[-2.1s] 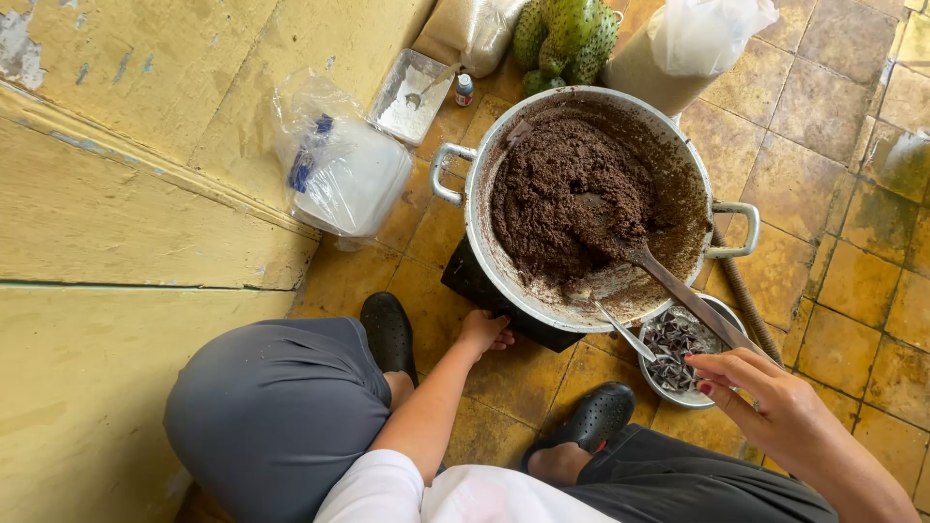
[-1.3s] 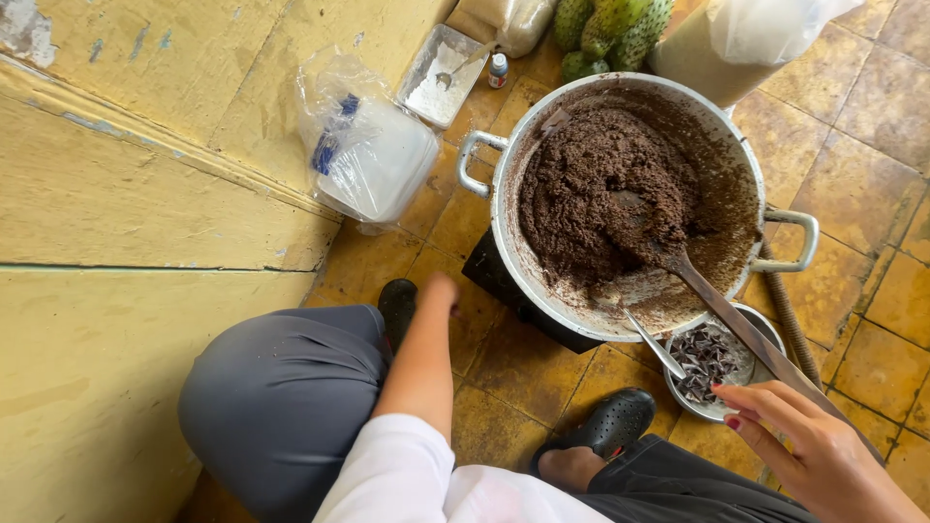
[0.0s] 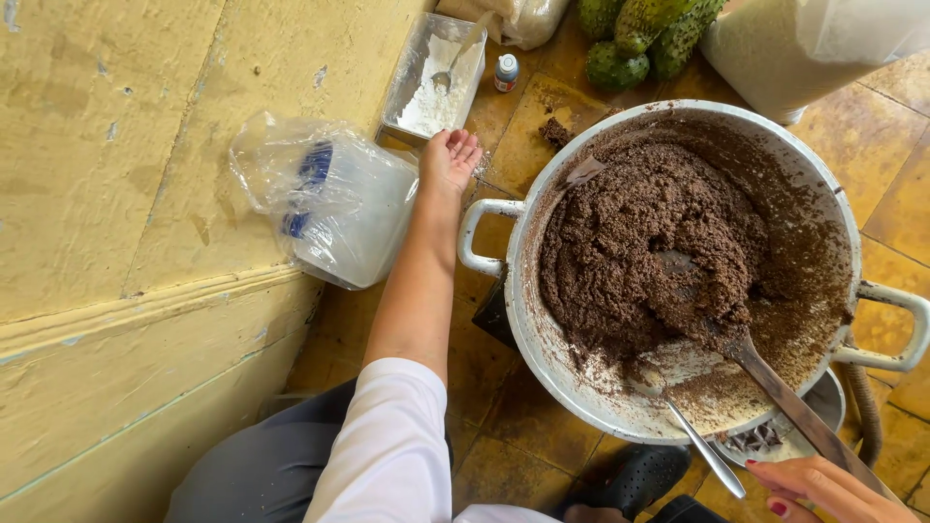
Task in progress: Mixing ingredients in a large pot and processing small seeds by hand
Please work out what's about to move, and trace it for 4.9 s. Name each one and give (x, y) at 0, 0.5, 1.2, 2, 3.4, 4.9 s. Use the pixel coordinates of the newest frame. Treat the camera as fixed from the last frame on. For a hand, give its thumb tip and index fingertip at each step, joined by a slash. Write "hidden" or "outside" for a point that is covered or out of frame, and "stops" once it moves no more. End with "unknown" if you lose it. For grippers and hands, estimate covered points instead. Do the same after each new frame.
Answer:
clear plastic tub of white powder: (434, 77) (480, 18) (525, 444) (568, 467) (542, 416) (485, 366)
small metal spoon: (459, 54) (521, 8) (585, 377) (616, 384) (640, 398) (727, 366)
left hand: (444, 131)/(457, 133) (445, 98)/(456, 104) (452, 411)/(467, 436) (508, 444)/(528, 449) (493, 437)/(510, 458) (458, 418)/(478, 440)
right hand: (773, 508)/(747, 468) outside/(767, 486) (748, 506)/(732, 474) (638, 457)/(671, 423) (703, 429)/(688, 423) (796, 424)/(780, 414)

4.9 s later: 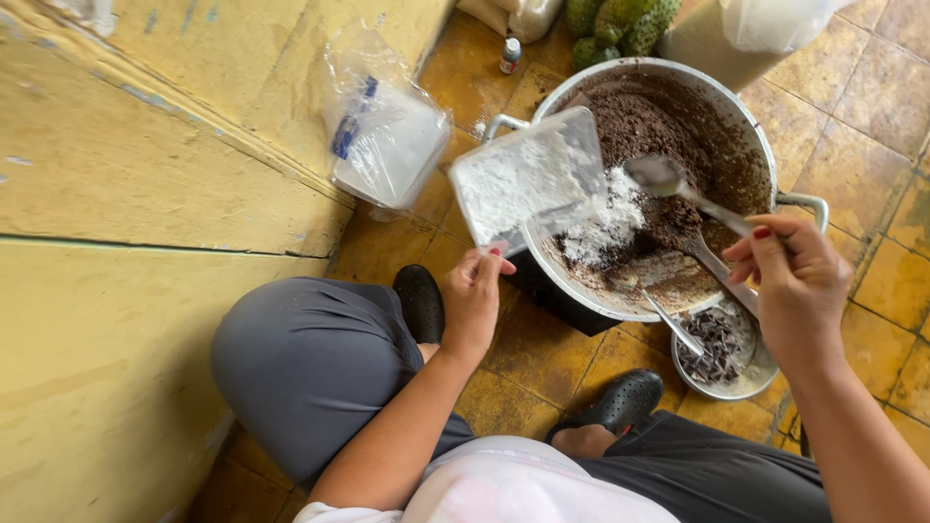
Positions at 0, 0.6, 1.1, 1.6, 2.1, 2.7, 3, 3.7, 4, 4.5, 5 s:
clear plastic tub of white powder: (529, 180) (470, 23) (473, 29) (466, 81) (466, 66) stops
small metal spoon: (703, 203) (496, 40) (500, 40) (488, 80) (481, 74) stops
large chocolate-coated metal spoon: (667, 320) (667, 320) (667, 320) (667, 320) (651, 286) (670, 279) (644, 248) (558, 146) (524, 76) (519, 107) (525, 133)
long wooden stirring paddle: (734, 286) (734, 286) (734, 286) (734, 286) (734, 286) (734, 286) (734, 286) (748, 307) (793, 311) (787, 287) (755, 304)
left hand: (497, 259)/(512, 281) (467, 99)/(484, 99) (464, 88)/(476, 90) (466, 128)/(478, 130) (458, 139)/(467, 139) (528, 185)/(533, 173) (648, 274)/(657, 287) (542, 171)/(556, 188) (492, 122)/(506, 138) (480, 135)/(489, 153) (485, 151)/(487, 165)
right hand: (754, 233)/(743, 224) (749, 267)/(738, 237) (726, 279)/(711, 251) (717, 279)/(699, 258) (680, 332)/(679, 309) (691, 312)/(689, 296) (660, 297)/(656, 282) (714, 294)/(730, 291) (767, 303)/(804, 325) (800, 312)/(826, 304) (732, 300)/(747, 300)

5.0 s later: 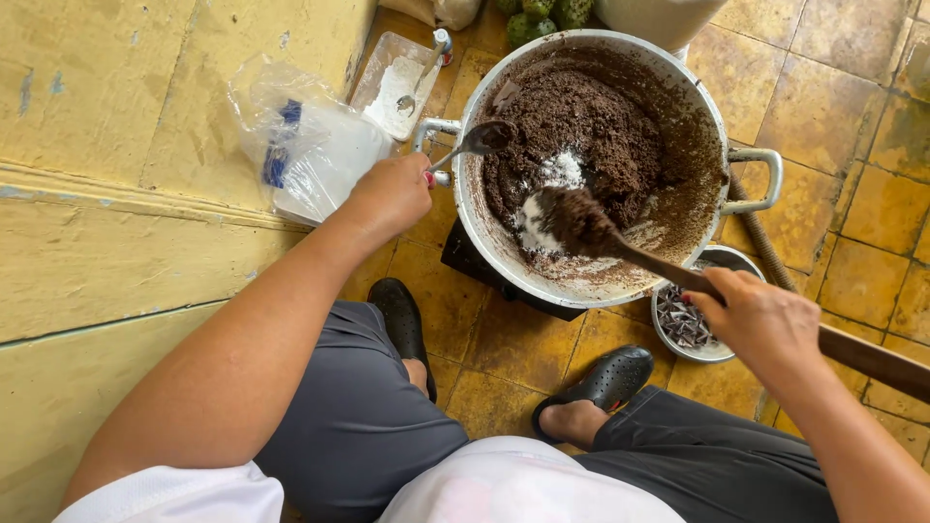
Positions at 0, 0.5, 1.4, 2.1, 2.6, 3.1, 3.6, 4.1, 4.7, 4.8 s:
large chocolate-coated metal spoon: (458, 151) (426, 116) (419, 142) (436, 143) (385, 137) (342, 83) (455, 104) (478, 122) (463, 123) (466, 119)
long wooden stirring paddle: (719, 291) (711, 273) (726, 275) (726, 275) (726, 275) (726, 275) (726, 275) (728, 279) (787, 276) (806, 283)
small flat brown scrap: (506, 93) (505, 89) (503, 80) (714, 64) outside hidden hidden hidden hidden hidden
left hand: (418, 178)/(424, 190) (383, 159)/(401, 175) (367, 168)/(376, 189) (385, 172)/(397, 184) (342, 169)/(359, 180) (309, 109)/(323, 117) (422, 149)/(425, 135) (439, 154)/(448, 155) (423, 161)/(431, 166) (425, 159)/(432, 164)
right hand: (695, 290)/(712, 286) (690, 283)/(722, 257) (517, 74)/(519, 83) (750, 73)/(749, 67) outside (717, 496)/(711, 498) outside (722, 296)/(732, 262) (748, 267)/(752, 236) (765, 276)/(770, 243)

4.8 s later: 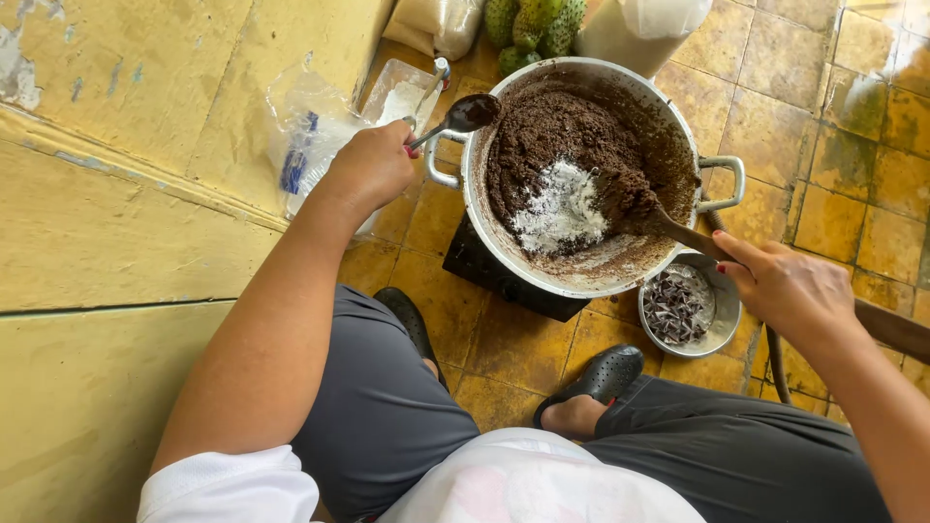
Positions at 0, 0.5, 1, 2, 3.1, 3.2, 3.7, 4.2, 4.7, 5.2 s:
large chocolate-coated metal spoon: (443, 126) (453, 128) (457, 143) (457, 130) (477, 131) (477, 132) (467, 132) stops
long wooden stirring paddle: (756, 267) (740, 278) (740, 285) (706, 286) (728, 281) (724, 281) (738, 289) (732, 288) (725, 278) (737, 273)
left hand: (406, 162)/(412, 168) (409, 164)/(423, 166) (418, 164)/(425, 167) (411, 160)/(424, 162) (427, 156)/(439, 159) (429, 156)/(440, 160) (422, 156)/(430, 159) stops
right hand: (720, 264)/(722, 236) (706, 271)/(706, 245) (724, 276)/(717, 249) (696, 289)/(683, 268) (700, 277)/(696, 251) (688, 278)/(682, 250) (698, 283)/(694, 255) (700, 285)/(693, 261) (696, 278)/(694, 257) (708, 275)/(706, 254)

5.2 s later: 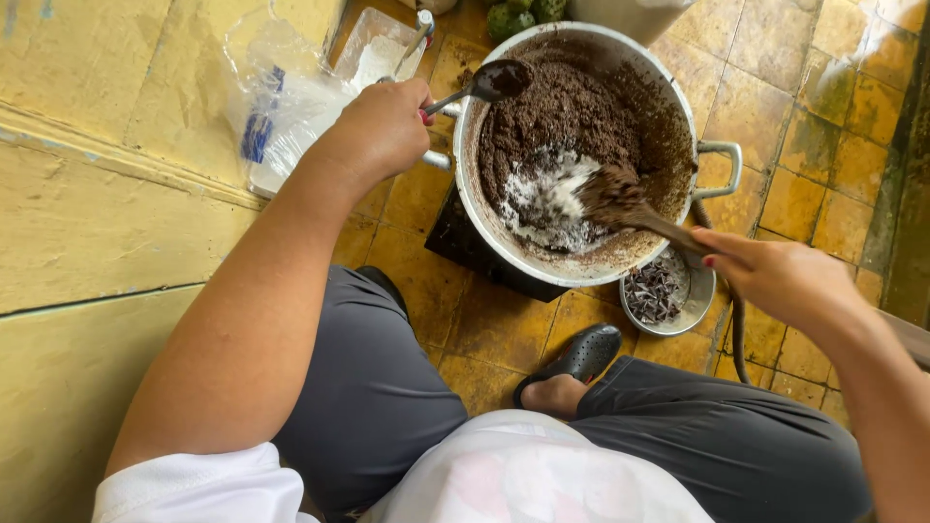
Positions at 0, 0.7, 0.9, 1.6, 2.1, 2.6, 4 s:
large chocolate-coated metal spoon: (465, 92) (460, 91) (470, 101) (451, 93) (464, 100) (469, 109) (430, 82)
long wooden stirring paddle: (734, 259) (728, 226) (734, 219) (727, 237) (719, 210) (720, 234) (702, 283)
left hand: (412, 122)/(424, 127) (418, 121)/(422, 127) (414, 120)/(426, 130) (404, 116)/(413, 129) (409, 124)/(425, 135) (416, 131)/(432, 143) (394, 119)/(402, 123)
right hand: (705, 259)/(701, 238) (673, 227)/(667, 217) (696, 224)/(693, 215) (688, 220)/(685, 206) (652, 191)/(643, 186) (663, 220)/(642, 208) (637, 265)/(625, 247)

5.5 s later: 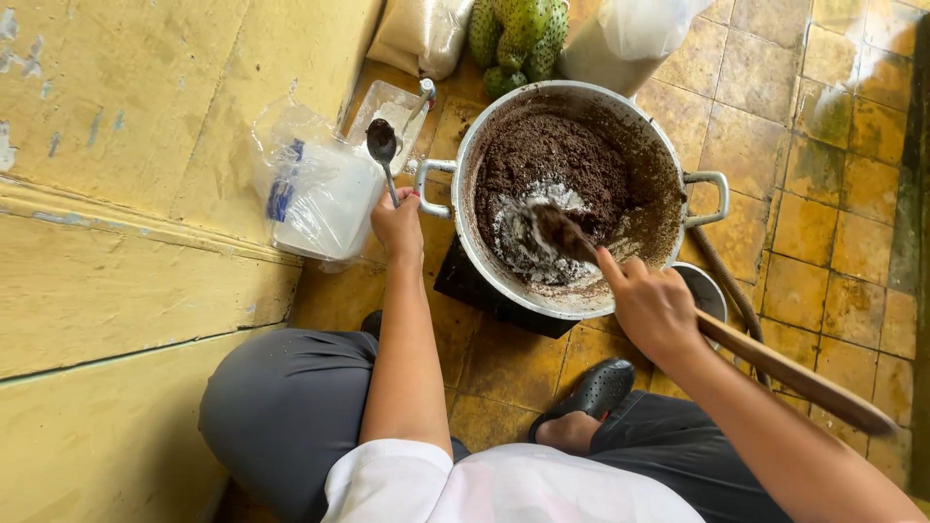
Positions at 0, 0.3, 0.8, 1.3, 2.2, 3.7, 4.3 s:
long wooden stirring paddle: (690, 317) (712, 273) (697, 282) (683, 267) (697, 307) (726, 299) (635, 324)
right hand: (631, 277)/(603, 245) (652, 252)/(624, 224) (626, 254)/(606, 230) (605, 239)/(591, 218) (622, 273)/(616, 258) (677, 307)/(666, 283) (598, 274)/(585, 271)

